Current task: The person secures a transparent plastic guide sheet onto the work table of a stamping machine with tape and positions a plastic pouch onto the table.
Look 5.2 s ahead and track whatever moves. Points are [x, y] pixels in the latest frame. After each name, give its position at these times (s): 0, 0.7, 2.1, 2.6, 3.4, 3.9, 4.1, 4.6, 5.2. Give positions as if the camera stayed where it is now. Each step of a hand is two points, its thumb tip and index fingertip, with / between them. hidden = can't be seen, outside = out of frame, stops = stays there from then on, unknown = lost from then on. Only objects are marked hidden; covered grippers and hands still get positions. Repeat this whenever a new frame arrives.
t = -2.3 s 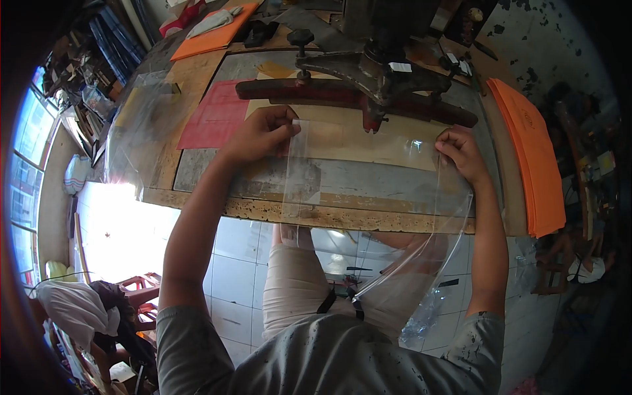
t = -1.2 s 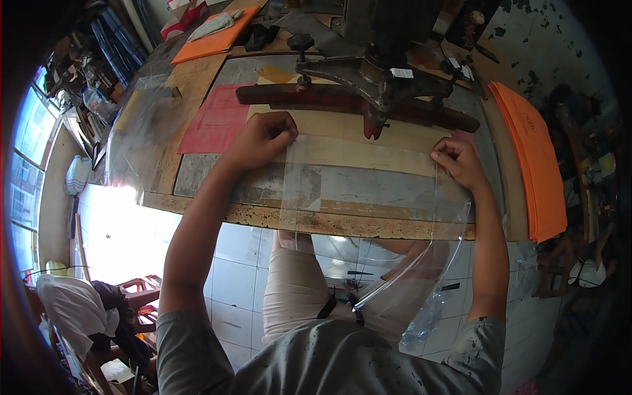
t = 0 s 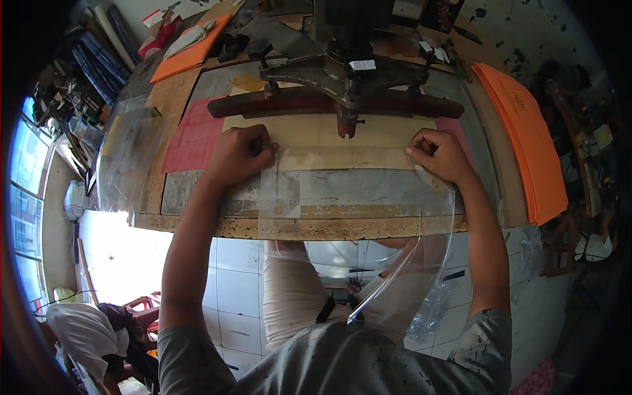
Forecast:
clear plastic pouch: [354, 212] [355, 213] [349, 229] [342, 232] [347, 221] [317, 262] [302, 287] [278, 319] [291, 292]
left hand: [273, 150]/[259, 149] [272, 150]/[260, 149] [276, 158]/[265, 152] [362, 271]/[368, 248] [375, 267]/[382, 239] [356, 306]/[349, 295] [335, 326]/[337, 318] [295, 312]/[282, 317] [304, 317]/[292, 317]
right hand: [411, 152]/[416, 151] [410, 152]/[417, 152] [410, 156]/[419, 155] [431, 188]/[432, 187] [425, 251]/[432, 231] [385, 313]/[403, 285] [357, 330]/[380, 286] [365, 313]/[363, 298] [368, 314]/[370, 302]

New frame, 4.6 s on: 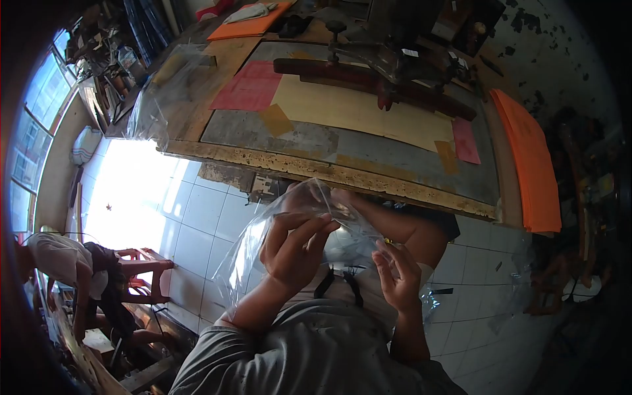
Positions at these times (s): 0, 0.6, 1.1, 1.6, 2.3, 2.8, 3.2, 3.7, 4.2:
clear plastic pouch: [301, 242] [321, 215] [329, 222] [352, 244] [372, 261] [393, 255] [397, 246] [407, 241] [382, 203]
left hand: [327, 223]/[318, 220] [336, 226]/[329, 219] [334, 217]/[329, 206] [364, 255]/[378, 245] [383, 258]/[381, 240] [356, 236]/[358, 218] [342, 223]/[359, 217] [315, 217]/[308, 206] [307, 138]/[297, 113]
right hand: [376, 263]/[380, 241] [379, 265]/[384, 249] [372, 279]/[392, 246] [378, 265]/[392, 234] [394, 254]/[403, 242] [425, 239]/[434, 228] [441, 252]/[450, 241] [477, 204]/[475, 199] [470, 155]/[464, 154]

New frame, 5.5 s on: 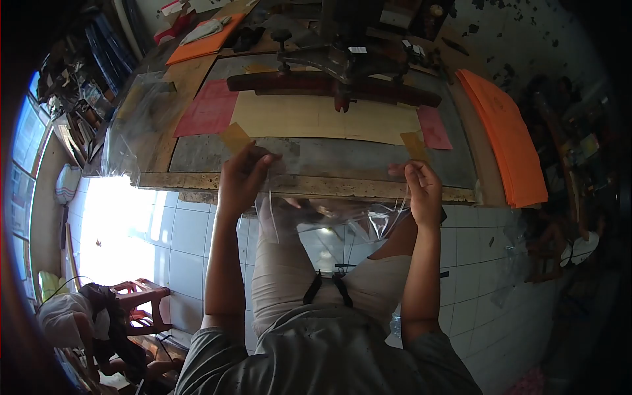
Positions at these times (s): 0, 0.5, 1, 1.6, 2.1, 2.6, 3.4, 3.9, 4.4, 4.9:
left hand: [269, 156]/[267, 153] [262, 154]/[266, 150] [259, 151]/[265, 149] [257, 151]/[262, 153] [256, 152]/[261, 153] [251, 143]/[255, 149] [246, 347]/[258, 319] outside [273, 385]/[314, 349] [280, 169]/[265, 135]

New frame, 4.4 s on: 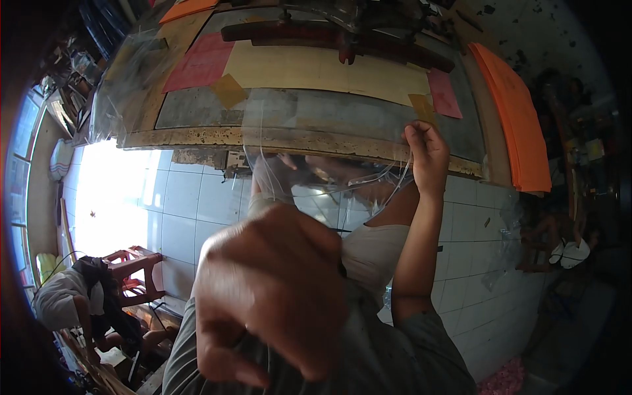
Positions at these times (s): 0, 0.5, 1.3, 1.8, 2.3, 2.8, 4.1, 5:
left hand: outside/[303, 348] [273, 120]/[259, 84] [252, 102]/[250, 100] [256, 106]/[258, 101] [254, 107]/[258, 105] [247, 102]/[255, 111] [232, 100]/[242, 102] [234, 125]/[238, 123]
right hand: [409, 128]/[407, 127] [419, 127]/[413, 129] [414, 132]/[412, 131] [421, 130]/[414, 132] [424, 127]/[416, 127] [426, 124]/[418, 124] [437, 117]/[427, 114] [405, 150]/[408, 147]

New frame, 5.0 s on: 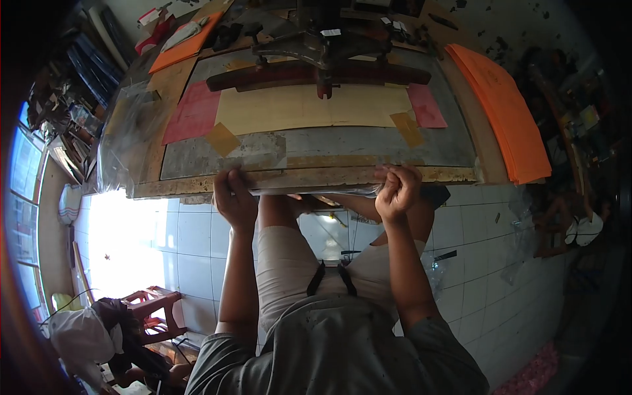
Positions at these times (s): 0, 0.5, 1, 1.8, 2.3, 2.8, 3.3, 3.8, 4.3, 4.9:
clear plastic pouch: [314, 188] [333, 200] [334, 199] [328, 173] [336, 162] [333, 154] [332, 144] stops
left hand: [231, 172]/[234, 170] [228, 159]/[242, 159] [228, 151]/[245, 148] [242, 126]/[247, 133] [260, 109]/[258, 107] [260, 105]/[260, 102] [263, 99]/[264, 94] stops
right hand: [392, 171]/[393, 168] [439, 142]/[434, 142] [446, 137]/[439, 137] [408, 107]/[405, 109] [379, 96]/[385, 94] [388, 98]/[383, 93] [389, 92]/[384, 88] stops

